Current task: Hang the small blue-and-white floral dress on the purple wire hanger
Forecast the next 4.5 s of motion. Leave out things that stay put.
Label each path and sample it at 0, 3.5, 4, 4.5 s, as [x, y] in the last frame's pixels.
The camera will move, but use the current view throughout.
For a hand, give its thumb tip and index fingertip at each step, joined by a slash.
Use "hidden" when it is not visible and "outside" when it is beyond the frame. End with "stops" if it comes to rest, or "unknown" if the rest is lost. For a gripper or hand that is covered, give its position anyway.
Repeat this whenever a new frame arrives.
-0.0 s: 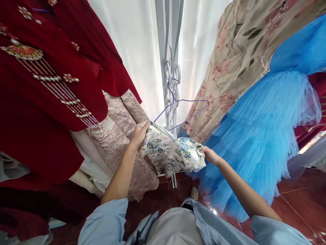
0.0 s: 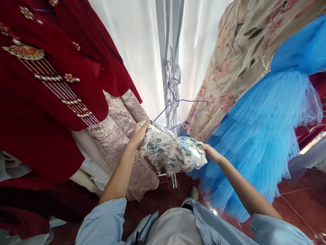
blue-and-white floral dress: [171, 151] [171, 169] [176, 137] [173, 140]
purple wire hanger: [178, 111] hidden hidden [172, 114]
right hand: [200, 148]/[198, 148] [143, 123]/[135, 90] [134, 123]/[121, 110] [174, 157]/[173, 154]

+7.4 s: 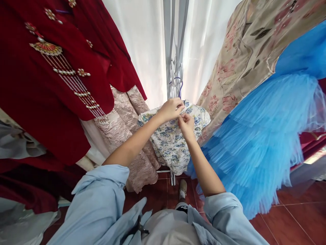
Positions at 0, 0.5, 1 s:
blue-and-white floral dress: [173, 138] [173, 136] [175, 154]
left hand: [182, 107]/[183, 110] [142, 84]/[145, 93] [166, 135]/[167, 140]
right hand: [177, 114]/[179, 120] [172, 159]/[172, 160] [157, 164]/[157, 153]

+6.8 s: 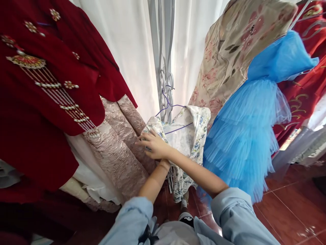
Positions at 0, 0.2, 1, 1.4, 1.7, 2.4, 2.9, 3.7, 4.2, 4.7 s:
blue-and-white floral dress: [182, 142] [169, 148] [163, 147] [162, 145] [165, 143] [167, 141] [171, 144] [164, 143] [174, 150] [186, 179]
right hand: [146, 153]/[137, 148] [171, 155]/[170, 151] [165, 169]/[166, 171] [166, 170]/[169, 177] [167, 169]/[169, 176] [167, 117]/[166, 123] [171, 120]/[172, 126] [176, 167]/[177, 172] [157, 168]/[156, 162] [202, 167]/[198, 165]

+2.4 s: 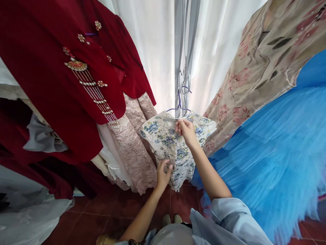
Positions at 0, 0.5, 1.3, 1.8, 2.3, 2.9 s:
blue-and-white floral dress: [176, 143] [178, 147] [173, 144] [181, 153] [188, 186] [181, 172]
left hand: [171, 164]/[170, 161] [184, 120]/[184, 124] [145, 103]/[145, 108] [170, 143]/[170, 149] [174, 182]/[172, 181] [156, 134]/[156, 135]
right hand: [178, 119]/[177, 125] [182, 123]/[182, 129] [181, 170]/[182, 174] [163, 166]/[163, 160] [207, 181]/[204, 176] [212, 183]/[207, 177]

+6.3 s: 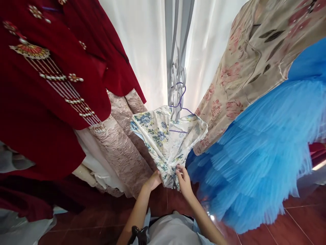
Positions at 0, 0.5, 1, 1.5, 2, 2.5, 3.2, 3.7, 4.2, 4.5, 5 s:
blue-and-white floral dress: [170, 142] [172, 142] [173, 143] [170, 140] [173, 139] [176, 144] [178, 152] [174, 147] [175, 142] [168, 146] [185, 173]
left hand: [161, 168]/[168, 168] [177, 175]/[174, 171] [166, 181]/[166, 177] [165, 176]/[161, 170] [170, 174]/[170, 177] [183, 180]/[181, 185] [187, 120]/[187, 122] [191, 116]/[192, 117] [163, 97]/[162, 100] [127, 99]/[132, 108] [176, 152]/[176, 155]
right hand: [177, 171]/[176, 168] [172, 180]/[175, 188] [176, 173]/[177, 174] [173, 175]/[172, 178] [171, 173]/[171, 176] [181, 115]/[180, 118] [182, 123]/[183, 129] [181, 125]/[182, 130] [174, 166]/[177, 171] [185, 163]/[184, 160] [166, 185]/[166, 175]

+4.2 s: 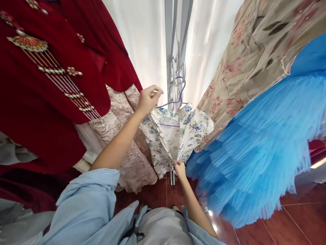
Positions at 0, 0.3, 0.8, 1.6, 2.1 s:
blue-and-white floral dress: [174, 138] [168, 142] [184, 169] [194, 193] [188, 188]
left hand: [163, 93]/[162, 96] [127, 95]/[132, 104] [175, 148]/[175, 152] [168, 183]/[166, 184] [168, 195]/[169, 188]
right hand: [174, 162]/[176, 167] [184, 159]/[183, 157] [165, 180]/[165, 171] [214, 181]/[212, 181] [212, 176]/[209, 174]

